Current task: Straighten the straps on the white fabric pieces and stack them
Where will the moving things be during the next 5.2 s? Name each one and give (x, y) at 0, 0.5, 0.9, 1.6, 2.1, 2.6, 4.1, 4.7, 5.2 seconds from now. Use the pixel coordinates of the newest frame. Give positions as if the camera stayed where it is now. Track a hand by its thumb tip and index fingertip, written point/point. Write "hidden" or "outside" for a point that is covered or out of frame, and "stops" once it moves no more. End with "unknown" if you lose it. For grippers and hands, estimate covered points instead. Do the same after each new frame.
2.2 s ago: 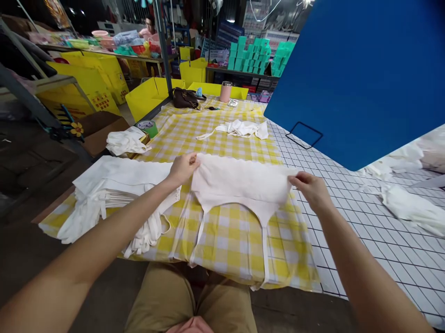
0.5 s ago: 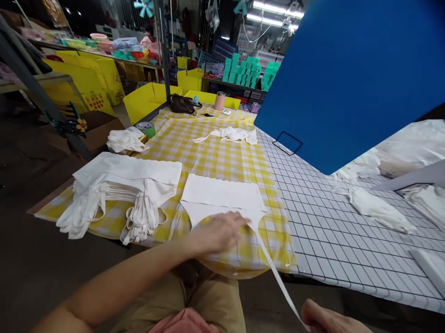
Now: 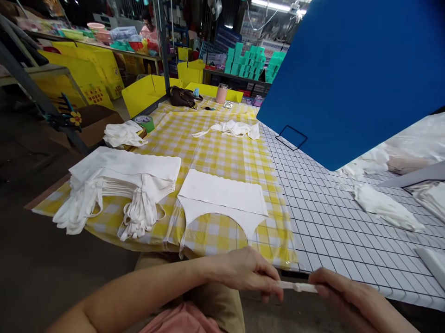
white strapped fabric top: (222, 199) (221, 198) (222, 198) (218, 191) (218, 191) (218, 191) (221, 198) (217, 199) (218, 194)
left hand: (285, 294)/(284, 307) (293, 257)/(292, 268) (284, 240)/(285, 256) (241, 204)/(241, 206) (241, 203)/(241, 205) (241, 204)/(240, 206) (180, 217)/(190, 210) (185, 232)/(189, 235) (190, 224)/(192, 226)

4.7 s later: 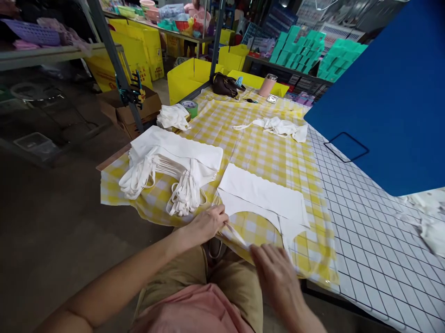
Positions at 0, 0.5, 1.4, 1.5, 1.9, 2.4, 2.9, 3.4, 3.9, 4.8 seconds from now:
left hand: (224, 222)/(226, 226) (230, 216)/(231, 218) (237, 221)/(238, 214) (252, 220)/(251, 204) (270, 215)/(259, 216) (263, 223)/(250, 228) (255, 226)/(247, 231) (260, 229)/(249, 237) (260, 230)/(250, 239) (243, 196)/(241, 199)
right hand: (253, 253)/(247, 253) (250, 210)/(239, 201) (266, 204)/(264, 206) (263, 206)/(259, 206) (264, 211)/(255, 207) (256, 220)/(245, 209) (258, 218)/(252, 218) (259, 218)/(253, 218) (254, 222)/(246, 216) (259, 207)/(255, 207)

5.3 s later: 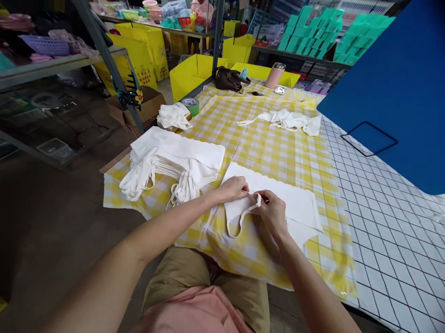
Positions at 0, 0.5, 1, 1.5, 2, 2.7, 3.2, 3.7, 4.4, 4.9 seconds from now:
right hand: (258, 196)/(253, 196) (260, 197)/(252, 195) (256, 193)/(250, 193) (254, 193)/(250, 192) (254, 193)/(250, 193) (253, 191)/(249, 193) (258, 194)/(251, 195) (256, 206)/(251, 202) (250, 192)/(248, 195) (255, 195)/(250, 196)

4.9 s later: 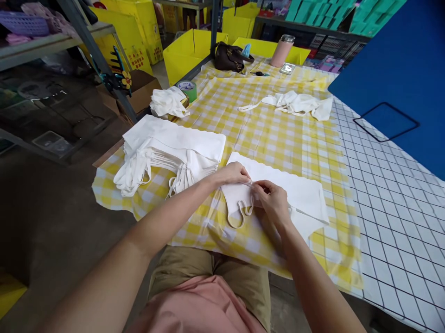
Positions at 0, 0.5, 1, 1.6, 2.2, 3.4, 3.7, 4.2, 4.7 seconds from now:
left hand: (249, 182)/(249, 184) (248, 181)/(250, 183) (272, 213)/(270, 217) (264, 212)/(263, 225) (246, 193)/(251, 188) (251, 185)/(248, 189) (251, 186)/(248, 189) (244, 186)/(247, 188) (243, 188)/(247, 188)
right hand: (258, 187)/(253, 188) (254, 200)/(246, 199) (275, 195)/(269, 198) (259, 205)/(250, 205) (265, 200)/(260, 195) (261, 185)/(250, 184) (258, 185)/(251, 183) (242, 235)/(234, 231) (229, 260)/(225, 241)

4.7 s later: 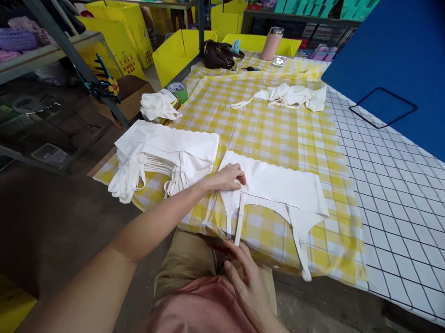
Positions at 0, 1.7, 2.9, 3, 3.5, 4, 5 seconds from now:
white strapped fabric top: (273, 187) (294, 157) (285, 231) (308, 237) hidden (174, 75) (167, 149)
left hand: (239, 187)/(243, 186) (245, 133)/(241, 129) (211, 212)/(227, 211) (216, 199)/(222, 196) (145, 48)/(169, 90) outside/(83, 51) (134, 122)/(132, 131)
right hand: (229, 261)/(223, 242) (350, 156)/(350, 154) (373, 268)/(355, 252) (430, 267)/(411, 250) unknown

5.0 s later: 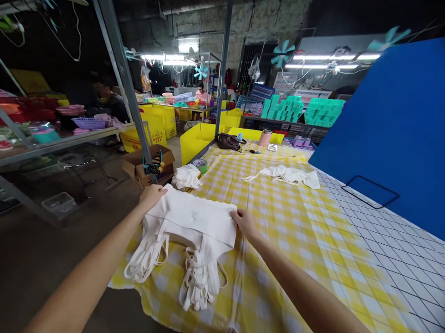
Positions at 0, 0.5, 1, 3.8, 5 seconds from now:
white strapped fabric top: (285, 174) (285, 174) (284, 170) (309, 275) (336, 304)
left hand: (167, 190)/(163, 197) (170, 191)/(162, 190) (200, 208)/(200, 198) (294, 300)/(290, 278) (315, 258)/(299, 259)
right hand: (232, 210)/(236, 219) (241, 204)/(239, 207) (250, 179)/(246, 178) outside (365, 277)/(363, 283)

